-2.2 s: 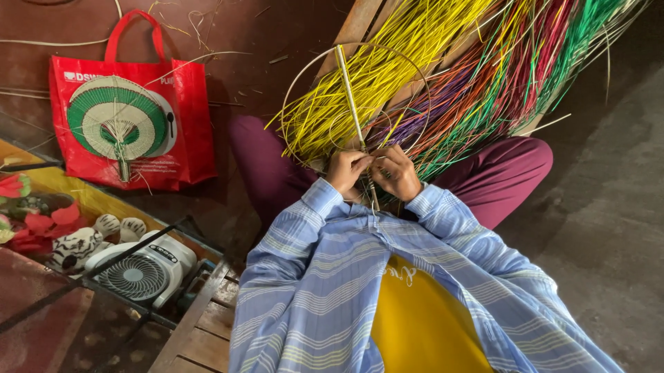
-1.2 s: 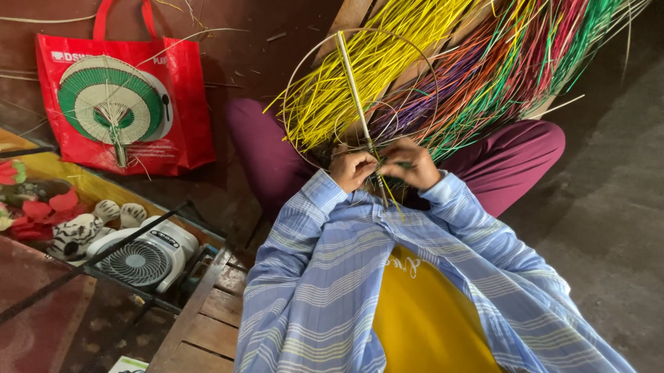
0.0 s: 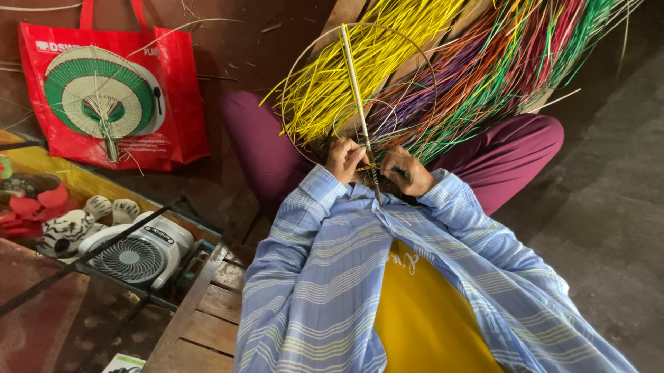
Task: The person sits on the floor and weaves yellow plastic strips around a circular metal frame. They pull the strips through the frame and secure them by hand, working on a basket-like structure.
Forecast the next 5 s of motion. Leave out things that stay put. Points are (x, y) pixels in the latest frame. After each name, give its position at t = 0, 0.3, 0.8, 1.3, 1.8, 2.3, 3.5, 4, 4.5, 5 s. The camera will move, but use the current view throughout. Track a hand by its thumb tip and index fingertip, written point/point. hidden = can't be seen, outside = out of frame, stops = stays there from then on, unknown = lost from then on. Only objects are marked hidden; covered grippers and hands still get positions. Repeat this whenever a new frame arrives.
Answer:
circular hoop frame with central stick: (357, 91) (364, 92) (366, 97) (366, 101) (368, 91) (364, 90) (360, 93) (361, 91) (358, 89) (358, 74)
left hand: (364, 150)/(365, 160) (373, 158)/(367, 167) (374, 167)/(368, 174) (372, 171)/(368, 176) (380, 175)/(377, 162) (377, 169)/(378, 164) (380, 177)/(375, 175) (362, 160)/(360, 157) (371, 166)/(366, 167) (377, 152)/(384, 141)
right hand: (383, 173)/(383, 175) (383, 177)/(387, 178) (384, 180)/(387, 182) (385, 178)/(385, 182) (380, 170)/(381, 151) (374, 175)/(375, 153) (376, 183)/(383, 183) (386, 180)/(389, 172) (380, 172)/(383, 175) (381, 167)/(376, 175)

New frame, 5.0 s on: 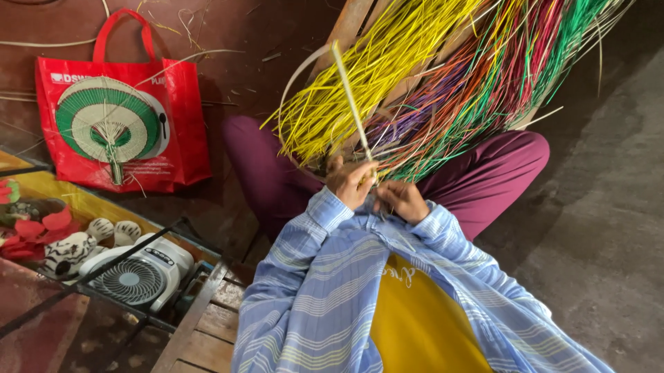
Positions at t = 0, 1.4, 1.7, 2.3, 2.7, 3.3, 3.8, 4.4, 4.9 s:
circular hoop frame with central stick: (352, 104) (410, 41) (388, 40) (375, 36) (371, 36) (343, 58) (333, 102) (273, 73) (259, 90)
left hand: (372, 177)/(379, 165) (305, 95)/(290, 76) (356, 66)/(342, 40) (354, 55)/(367, 37) (352, 60)/(366, 38) (355, 59)/(367, 32) (343, 118)/(353, 107) (279, 74)/(277, 70) (265, 91)/(263, 86)
right hand: (377, 191)/(373, 198) (406, 130)/(400, 134) (401, 133)/(397, 138) (399, 136)/(394, 141) (398, 136)/(392, 141) (403, 141)/(399, 148) (413, 152)/(406, 158) (404, 115)/(414, 83) (381, 70)/(356, 38)

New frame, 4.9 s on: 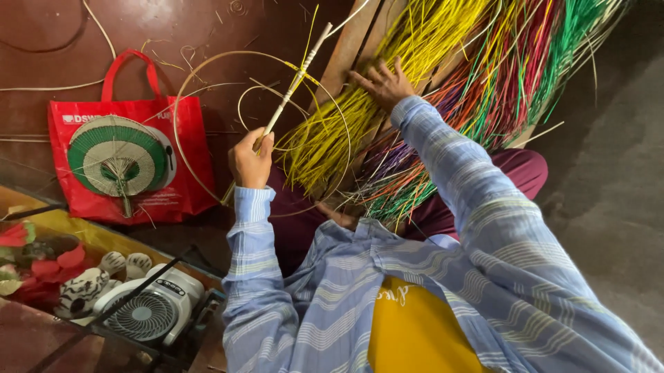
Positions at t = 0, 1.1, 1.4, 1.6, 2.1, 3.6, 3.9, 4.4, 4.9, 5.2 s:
circular hoop frame with central stick: (264, 135) (274, 131) (305, 106) (323, 84) (319, 105) (374, 153) (372, 146) (374, 154) stops
long yellow plastic strip: hidden hidden hidden hidden hidden hidden (417, 185) (419, 143) (420, 122) (416, 124)
left hand: (269, 136)/(267, 130) (280, 129)/(277, 125) (311, 104)/(308, 100) (330, 80)/(327, 76) (326, 103)/(324, 99) (362, 181)/(362, 174) (356, 171)/(356, 164) (369, 169)/(367, 160) stops
right hand: (381, 102)/(355, 74) (418, 197)/(421, 193) (413, 196)/(413, 190) (477, 193)/(481, 187) (559, 196)/(559, 192) (398, 134)/(406, 135) (374, 225)/(377, 207) (383, 176)/(379, 171) stops

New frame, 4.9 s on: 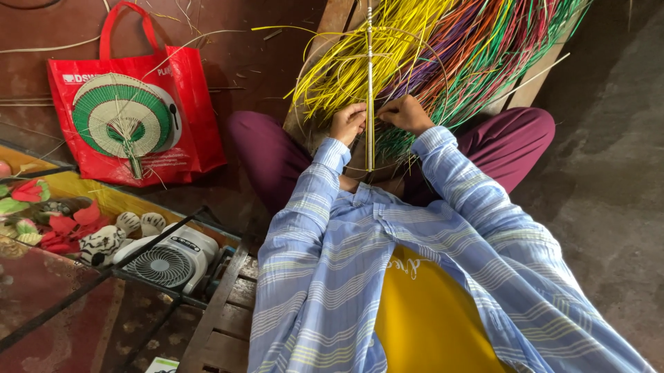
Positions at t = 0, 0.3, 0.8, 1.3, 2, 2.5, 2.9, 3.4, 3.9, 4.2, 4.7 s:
circular hoop frame with central stick: (370, 95) (370, 95) (369, 90) (370, 93) (373, 90) (374, 88) (369, 91) (362, 84) (358, 83) (357, 73) (363, 69)
long yellow plastic strip: (419, 57) (416, 58) (412, 60) (417, 73) (422, 80) (430, 73) (433, 67) (432, 61) (425, 62) (415, 63) (402, 62)
left hand: (366, 113)/(367, 105) (365, 111)/(365, 105) (366, 109)/(366, 104) (365, 115)/(366, 110) (366, 114)/(368, 118) (360, 118)/(359, 120) (340, 128)/(336, 128) (322, 130)/(319, 130) (315, 126)/(312, 126) (306, 113)/(303, 113) (311, 120)/(309, 119)
right hand: (379, 119)/(375, 114) (378, 117)/(373, 114) (374, 115)/(371, 114) (364, 120)/(370, 118) (372, 117)/(372, 117) (374, 122)/(372, 111) (373, 122)/(372, 118) (369, 120)/(370, 118) (360, 124)/(359, 122) (350, 109)/(352, 110) (367, 109)/(367, 103)

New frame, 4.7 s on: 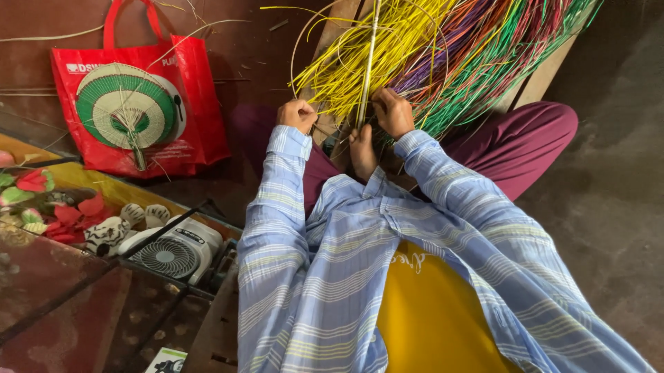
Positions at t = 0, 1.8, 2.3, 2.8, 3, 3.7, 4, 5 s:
long yellow plastic strip: (410, 57) (370, 100) (372, 99) (398, 98) stops
long yellow plastic strip: hidden hidden hidden hidden hidden hidden outside (413, 128)
left hand: (315, 115)/(314, 114) (107, 102)/(98, 102) (62, 134)/(60, 132) (226, 87)/(222, 70) (296, 93)/(297, 78) (360, 109)/(365, 99) (381, 112)/(383, 102) (422, 155)/(421, 163)
right hand: (372, 105)/(372, 99) (615, 103)/(616, 99) (366, 142)/(364, 144) (551, 35)/(556, 31) (460, 22)/(455, 19) (437, 19)/(438, 22) (476, 22)/(472, 23) (400, 118)/(392, 124)

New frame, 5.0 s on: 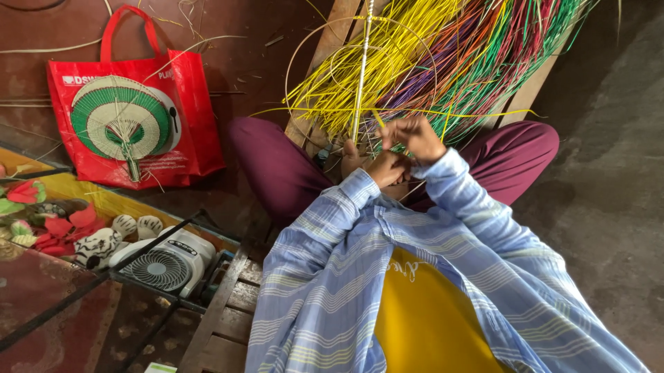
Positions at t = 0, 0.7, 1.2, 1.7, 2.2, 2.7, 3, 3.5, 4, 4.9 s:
long yellow plastic strip: (399, 140) (406, 157) (406, 148) (405, 149) (407, 149) (408, 149) (407, 149) (404, 143) (346, 111) (353, 114)
left hand: (410, 165)/(409, 174) (358, 104)/(357, 101) (355, 104)/(356, 102) (352, 105)/(353, 102) (351, 106)/(352, 104) (352, 105)/(350, 98) (355, 108)/(355, 104) (346, 110)/(344, 113) (220, 147)/(218, 147) (21, 230)/(15, 242)
right hand: (386, 130)/(379, 135) (370, 107)/(371, 106) (365, 111)/(368, 112) (363, 108)/(366, 111) (362, 103)/(357, 98) (361, 102)/(358, 100) (363, 102)/(359, 102) (357, 103)/(357, 105) (356, 108)/(356, 107) unknown

